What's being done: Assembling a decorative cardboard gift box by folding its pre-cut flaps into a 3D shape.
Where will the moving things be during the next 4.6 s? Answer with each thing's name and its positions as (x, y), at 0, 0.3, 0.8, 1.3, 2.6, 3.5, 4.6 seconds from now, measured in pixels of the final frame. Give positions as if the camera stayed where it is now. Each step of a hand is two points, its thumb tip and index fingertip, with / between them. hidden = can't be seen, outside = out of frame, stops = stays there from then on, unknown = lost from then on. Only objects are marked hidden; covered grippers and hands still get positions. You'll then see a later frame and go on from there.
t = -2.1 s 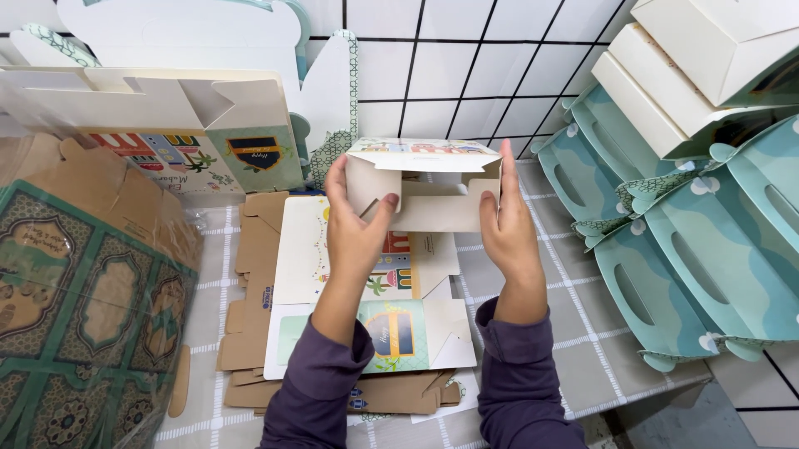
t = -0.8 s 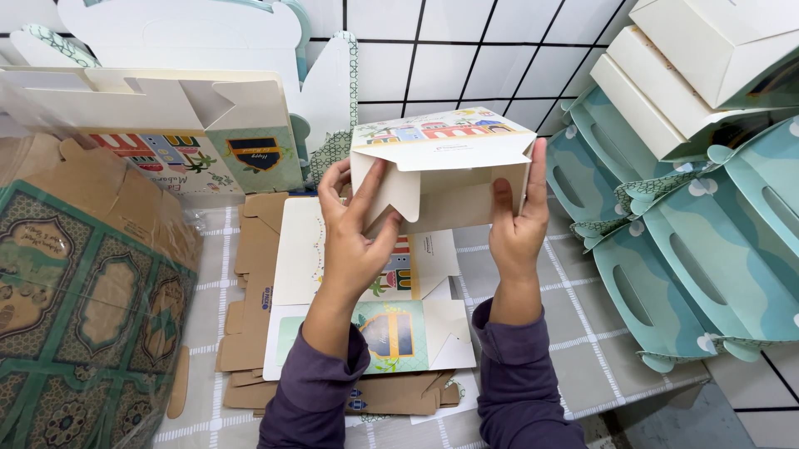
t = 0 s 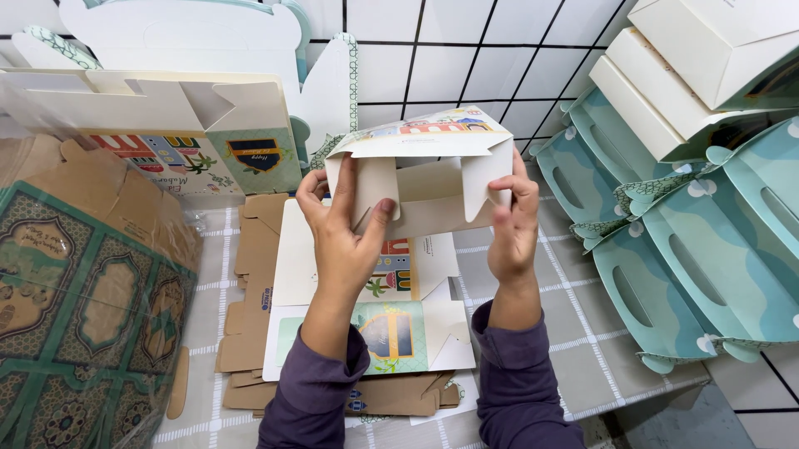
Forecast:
Eid Mubarak cardboard gift box: (424, 171) (426, 172) (426, 177) (435, 195) (442, 217) (438, 238) (433, 235)
left hand: (393, 203)/(351, 154) (391, 205)/(355, 158) (398, 199)/(334, 157) (399, 207)/(329, 165) (429, 287)/(396, 219) (421, 298)/(400, 238) (411, 265)/(388, 239)
right hand: (507, 210)/(497, 190) (478, 192)/(539, 146) (473, 190)/(508, 152) (480, 196)/(514, 159) (486, 279)/(513, 205) (474, 303)/(485, 237) (479, 292)/(485, 229)

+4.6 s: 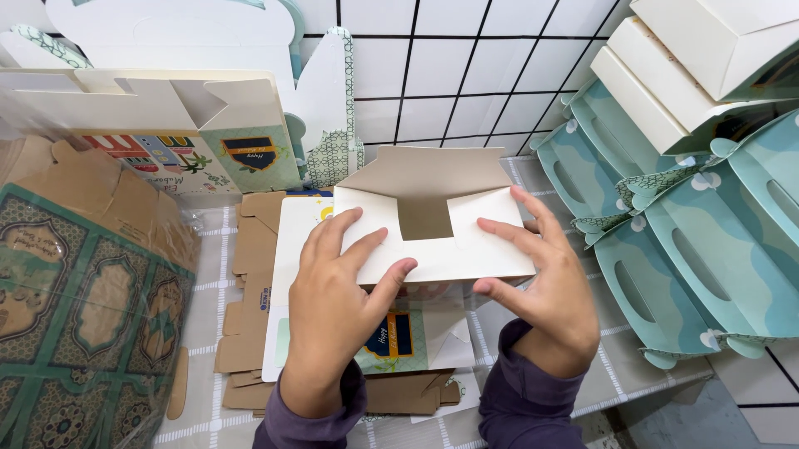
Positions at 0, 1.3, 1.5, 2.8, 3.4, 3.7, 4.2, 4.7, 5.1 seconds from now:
Eid Mubarak cardboard gift box: (429, 232) (459, 227) (459, 226) (429, 212) (447, 226) (450, 224) (447, 211) (449, 221) (447, 219)
left hand: (408, 263)/(385, 237) (397, 240)/(352, 177) (413, 240)/(354, 173) (393, 213)/(324, 153) (445, 288)/(386, 175) (430, 288)/(371, 171) (413, 282)/(349, 158) (397, 242)/(349, 157) (400, 249)/(350, 156)
right hand: (476, 289)/(482, 225) (517, 240)/(575, 173) (511, 231)/(562, 170) (447, 224)/(519, 149) (484, 196)/(550, 145) (493, 199)/(533, 148) (571, 210)/(533, 158) (627, 240)/(546, 145) (617, 238)/(539, 145)

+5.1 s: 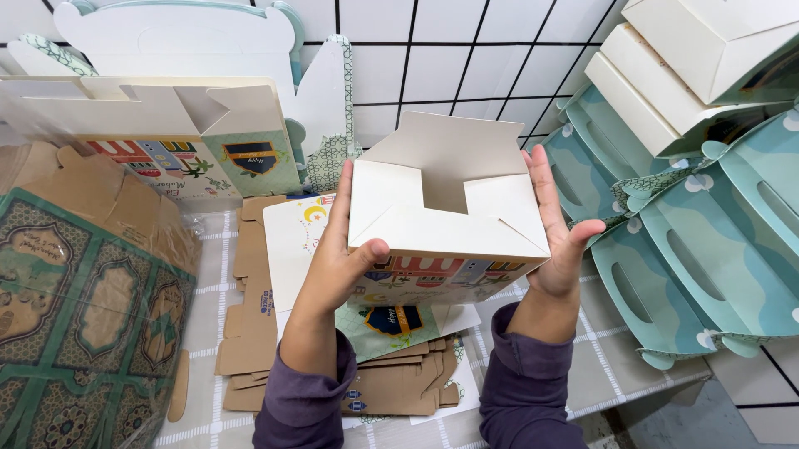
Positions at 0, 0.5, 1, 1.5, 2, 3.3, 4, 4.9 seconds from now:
Eid Mubarak cardboard gift box: (444, 220) (433, 218) (433, 219) (429, 222) (427, 241) (477, 205) (435, 154) (416, 152)
left hand: (399, 248)/(349, 159) (401, 279)/(338, 156) (414, 283)/(353, 168) (393, 285)/(336, 166) (398, 301)/(359, 176) (426, 256)/(400, 183) (395, 217)/(326, 154) (386, 213)/(310, 154)
right hand: (609, 236)/(534, 147) (571, 271)/(520, 180) (448, 276)/(478, 234) (505, 314)/(568, 170) (568, 245)/(501, 233) (528, 236)/(596, 171) (454, 225)/(538, 151) (445, 214)/(524, 146)

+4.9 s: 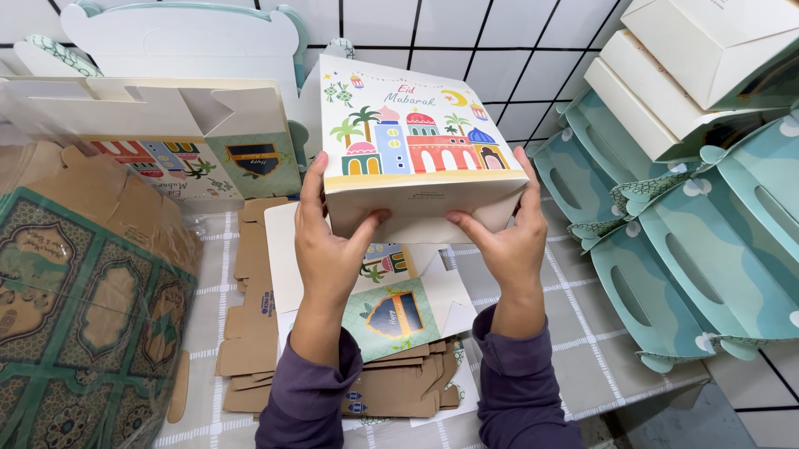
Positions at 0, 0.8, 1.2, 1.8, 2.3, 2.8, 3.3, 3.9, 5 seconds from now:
Eid Mubarak cardboard gift box: (419, 155) (420, 158) (433, 165) (448, 211) (435, 204) (452, 214) (430, 213) (442, 178) (409, 224)
left hand: (389, 215)/(315, 156) (386, 205)/(313, 177) (385, 203)/(331, 156) (394, 275)/(373, 172) (385, 227)/(358, 187) (409, 288)/(377, 168) (396, 284)/(363, 176) (413, 260)/(353, 161) (386, 214)/(347, 173)
right hand: (447, 216)/(526, 150) (472, 207)/(532, 161) (469, 204)/(544, 150) (537, 217)/(543, 154) (470, 223)/(531, 161) (520, 228)/(552, 158) (452, 281)/(514, 166) (485, 272)/(528, 156) (434, 267)/(469, 194)

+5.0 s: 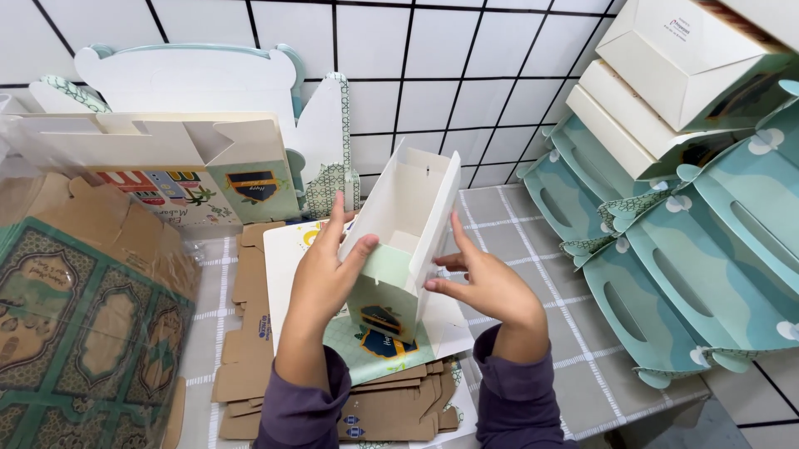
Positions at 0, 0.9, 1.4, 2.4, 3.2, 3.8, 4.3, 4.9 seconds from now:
Eid Mubarak cardboard gift box: (399, 243) (407, 221) (412, 215) (410, 217) (423, 233) (423, 240) (399, 254) (405, 254)
left hand: (377, 234)/(339, 196) (438, 276)/(348, 189) (433, 268)/(343, 194) (436, 273)/(335, 183) (422, 276)/(397, 246) (399, 297)/(391, 243) (323, 284)/(341, 241) (351, 273)/(350, 238)
right hand: (426, 285)/(458, 214) (439, 240)/(457, 189) (434, 243)/(457, 193) (433, 242)/(454, 187) (416, 265)/(444, 197) (453, 252)/(476, 192) (471, 257)/(466, 218) (461, 235)/(458, 229)

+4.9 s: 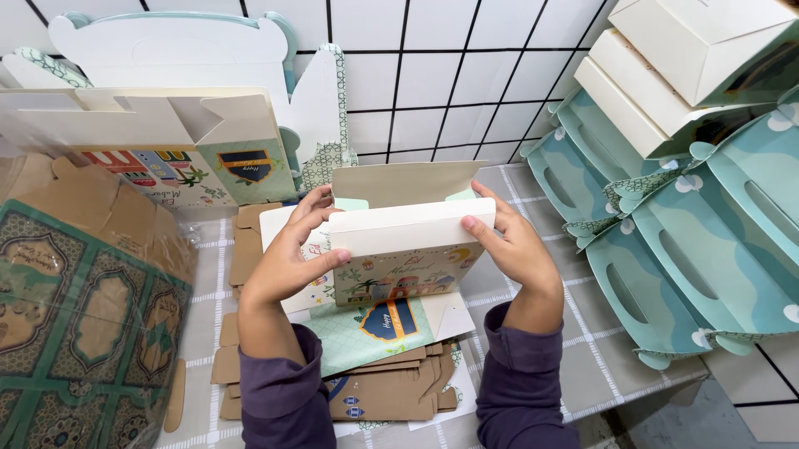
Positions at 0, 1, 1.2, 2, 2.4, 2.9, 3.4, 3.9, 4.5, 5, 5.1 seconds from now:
Eid Mubarak cardboard gift box: (406, 237) (405, 238) (406, 238) (409, 236) (407, 236) (408, 237) (417, 240) (426, 256) (425, 257) (429, 245) (435, 244)
left hand: (350, 256)/(349, 220) (378, 264)/(364, 228) (379, 266)/(364, 225) (419, 266)/(422, 224) (419, 262)/(420, 229) (422, 269)/(423, 230) (407, 238)/(387, 197) (372, 245)/(359, 203) (388, 243)/(374, 211) (359, 212)/(366, 176) (396, 284)/(375, 187)
right hand: (463, 217)/(460, 211) (432, 266)/(441, 225) (432, 266)/(442, 226) (426, 264)/(431, 229) (427, 261)/(432, 232) (427, 267)/(435, 226) (461, 219)/(449, 198) (468, 252)/(472, 223) (458, 246)/(465, 212) (451, 241)/(452, 223) (461, 233)/(462, 220)

